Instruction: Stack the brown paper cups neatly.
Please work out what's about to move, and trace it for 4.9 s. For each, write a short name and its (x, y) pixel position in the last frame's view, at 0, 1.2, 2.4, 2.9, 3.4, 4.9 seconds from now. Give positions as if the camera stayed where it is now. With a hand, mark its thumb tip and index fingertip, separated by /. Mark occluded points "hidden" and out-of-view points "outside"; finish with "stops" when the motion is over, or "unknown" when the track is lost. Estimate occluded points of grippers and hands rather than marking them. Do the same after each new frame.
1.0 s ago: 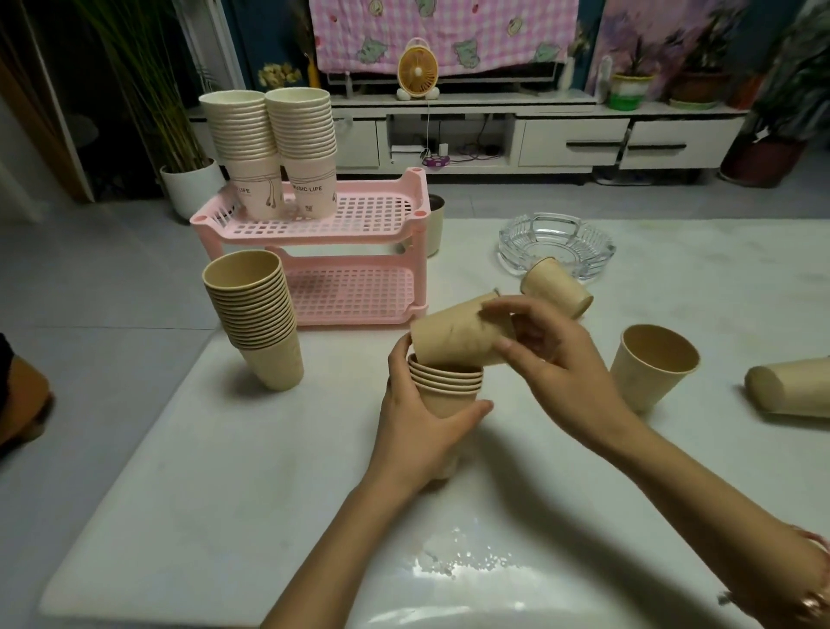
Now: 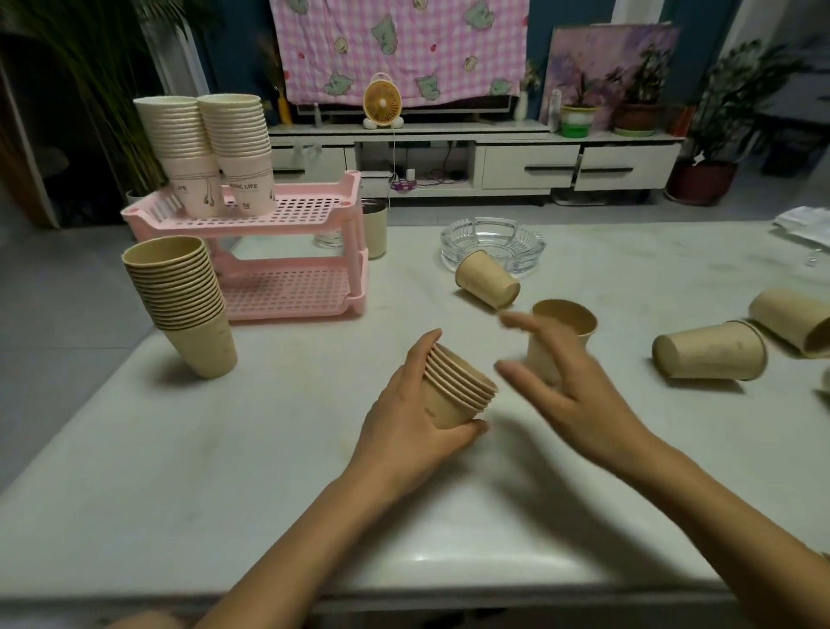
stack of brown paper cups: (441, 399) (438, 353) (521, 411) (570, 415) (607, 431) (742, 462)
brown paper cup: (709, 353) (709, 353) (709, 353) (709, 353) (636, 385) hidden
brown paper cup: hidden hidden outside outside outside (788, 415)
left hand: (493, 424)/(447, 325) (483, 372)/(440, 288) (565, 446)/(523, 314) (624, 451)/(578, 341) (658, 476)/(632, 338) (781, 518)/(768, 364)
right hand: (500, 364)/(489, 316) (470, 289)/(483, 256) (541, 405)/(505, 385) (732, 341)/(764, 330) (662, 390)/(654, 398) (806, 430)/(749, 377)

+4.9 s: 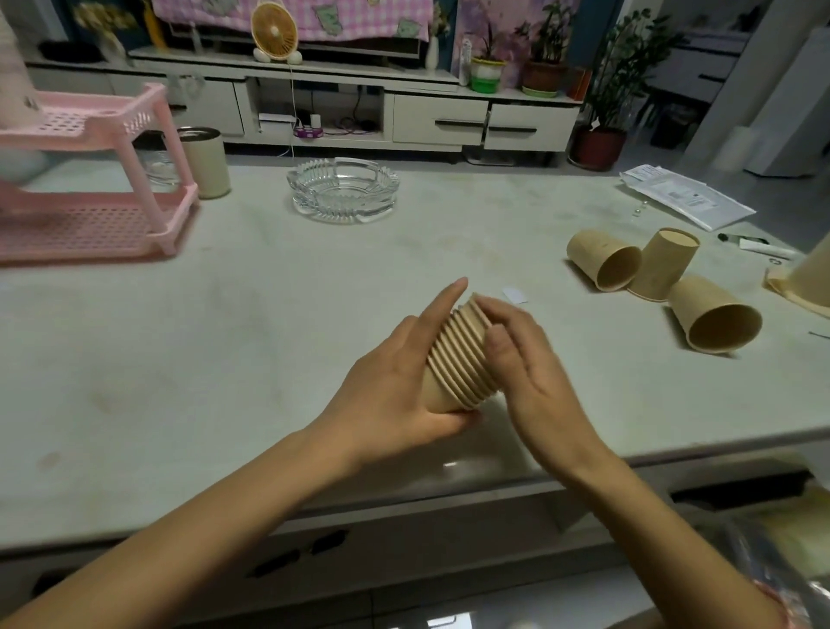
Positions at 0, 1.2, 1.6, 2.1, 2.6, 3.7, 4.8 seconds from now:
stack of brown paper cups: (447, 372) (507, 326) (505, 325) (494, 313) (481, 274) (503, 282) (452, 284)
brown paper cup: (603, 259) (603, 259) (603, 259) (598, 250) (554, 231) hidden hidden
brown paper cup: (712, 313) (609, 273) hidden hidden hidden hidden hidden
brown paper cup: (663, 263) (663, 263) (663, 263) (663, 263) (663, 263) (663, 263) (553, 239)
left hand: (487, 422)/(474, 276) (546, 357)/(517, 251) (545, 341)/(534, 237) (530, 309)/(515, 254) (508, 304)/(482, 199) (525, 309)/(511, 223) (463, 326)/(437, 279)
right hand: (482, 334)/(468, 292) (626, 288)/(648, 271) (542, 257)/(516, 262) (564, 257)/(571, 262) (582, 234)/(599, 201) (619, 266)/(696, 266) (559, 222)/(559, 238)

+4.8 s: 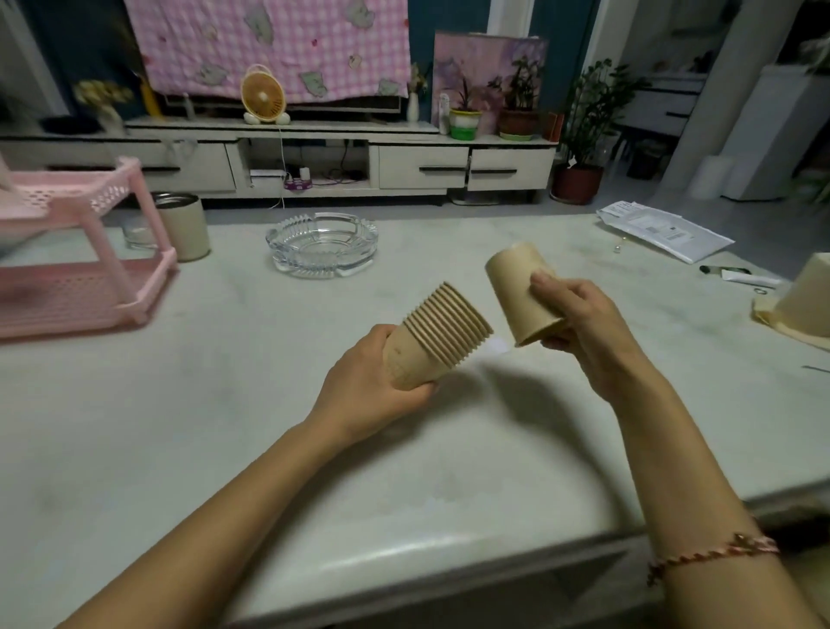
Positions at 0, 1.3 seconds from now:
stack of brown paper cups: (425, 342) outside
left hand: (439, 388)/(411, 337) outside/(13, 359)
right hand: (529, 275)/(533, 288) outside

